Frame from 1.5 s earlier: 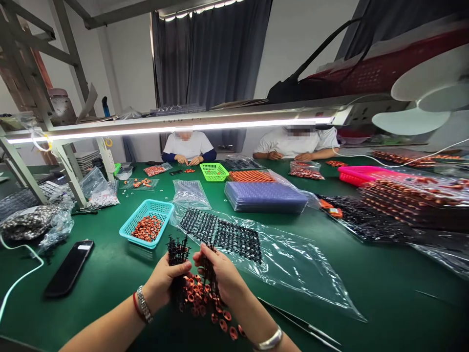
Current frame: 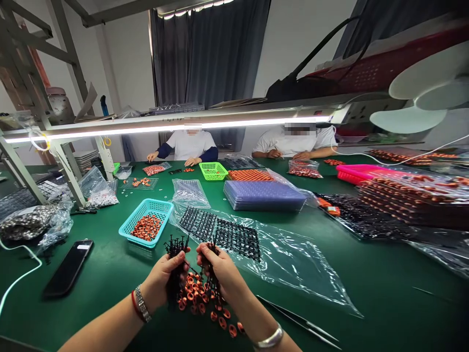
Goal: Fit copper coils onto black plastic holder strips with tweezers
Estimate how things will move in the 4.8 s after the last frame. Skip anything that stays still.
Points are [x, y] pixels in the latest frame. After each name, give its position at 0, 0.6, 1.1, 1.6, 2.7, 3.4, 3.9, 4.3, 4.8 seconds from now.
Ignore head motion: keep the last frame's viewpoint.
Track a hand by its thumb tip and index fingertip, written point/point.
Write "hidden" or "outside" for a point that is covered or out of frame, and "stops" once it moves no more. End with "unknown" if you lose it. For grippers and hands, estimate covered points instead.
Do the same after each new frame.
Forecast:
left hand: [188, 254]/[190, 253] [194, 260]/[193, 258] [196, 265]/[191, 265] [192, 262]/[190, 262] [196, 266]/[195, 261] [192, 258]/[192, 258] [195, 264]/[195, 262] [190, 257]/[186, 255] [192, 261]/[189, 257]
right hand: [198, 241]/[198, 252] [186, 259]/[190, 257] [199, 243]/[198, 242] [206, 238]/[203, 244] [195, 246]/[197, 251] [205, 239]/[206, 245] [193, 250]/[192, 251] [204, 240]/[206, 242] [188, 269]/[194, 263]

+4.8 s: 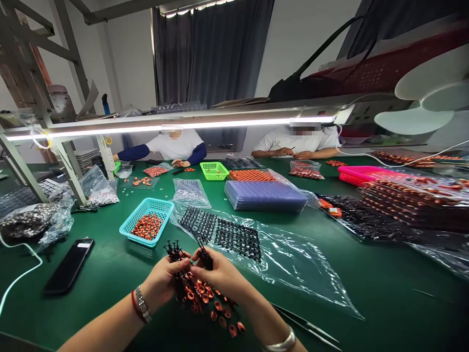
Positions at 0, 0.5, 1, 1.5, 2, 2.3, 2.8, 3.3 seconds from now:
bundle of black plastic holder strips: [188, 266] [186, 265] [186, 267] [189, 266] [193, 263] [197, 264] [208, 266] [211, 267]
left hand: [193, 260]/[189, 257] [192, 259]/[188, 253] [191, 258]/[190, 252] [197, 267]/[195, 264] [192, 257]/[184, 259] [191, 257]/[187, 258] [196, 261]/[197, 267] [196, 261]/[198, 268]
right hand: [188, 269]/[194, 262] [188, 272]/[193, 273] [188, 278]/[189, 270] [196, 272]/[196, 272] [196, 264]/[198, 263] [187, 258]/[188, 257] [194, 249]/[198, 253] [196, 248]/[199, 247]

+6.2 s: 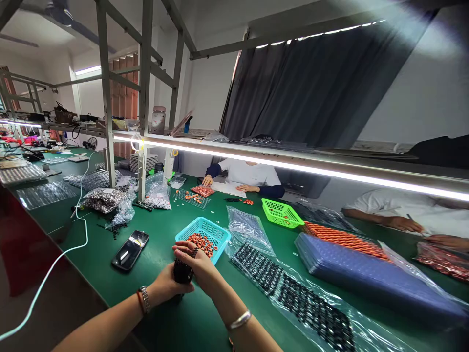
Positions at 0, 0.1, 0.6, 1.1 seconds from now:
right hand: [174, 250]/[174, 245] [175, 248]/[174, 245] [182, 236]/[176, 242] [182, 248]/[178, 255]

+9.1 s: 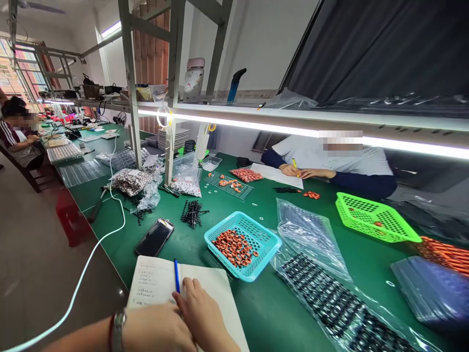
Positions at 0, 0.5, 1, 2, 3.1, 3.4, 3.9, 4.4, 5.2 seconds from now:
bundle of black plastic holder strips: [192, 213] [194, 208] [191, 202] [193, 204] [192, 228] [192, 284] [190, 282] [194, 286] [195, 284]
blue pen: [177, 284] [181, 262] stops
left hand: outside [198, 207]/[192, 202] [196, 206]/[192, 202] [193, 207]/[189, 204] [202, 223]/[200, 225] [209, 294]/[204, 287] [206, 284]/[200, 276] [212, 294]/[205, 281] [212, 286]/[205, 281]
right hand: [182, 294]/[182, 290] [183, 276]/[181, 278] [185, 274]/[182, 274] [189, 273]/[185, 271] [206, 262]/[197, 261] [202, 276]/[196, 282] [217, 278]/[209, 279] [214, 282]/[207, 276] [215, 284]/[207, 286]

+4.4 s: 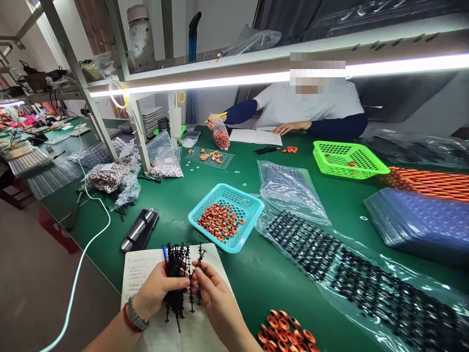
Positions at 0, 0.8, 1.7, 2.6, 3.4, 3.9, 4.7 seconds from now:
bundle of black plastic holder strips: [176, 281] [176, 279] [168, 274] [176, 282] [178, 281] [167, 278] [177, 287]
small bunch of black plastic strips: [199, 274] [203, 273] [218, 277] [209, 280] [200, 277] [207, 270] [204, 273]
left hand: [195, 283]/[190, 270] [194, 275]/[190, 269] [184, 265]/[179, 257] [194, 274]/[191, 262] [192, 277]/[187, 274] [178, 262]/[177, 256] [184, 286]/[185, 275]
right hand: [197, 269]/[193, 263] [197, 273]/[192, 274] [216, 262]/[211, 270] [200, 267]/[198, 276] [187, 277]/[194, 286] [201, 282]/[203, 263] [180, 315]/[178, 298]

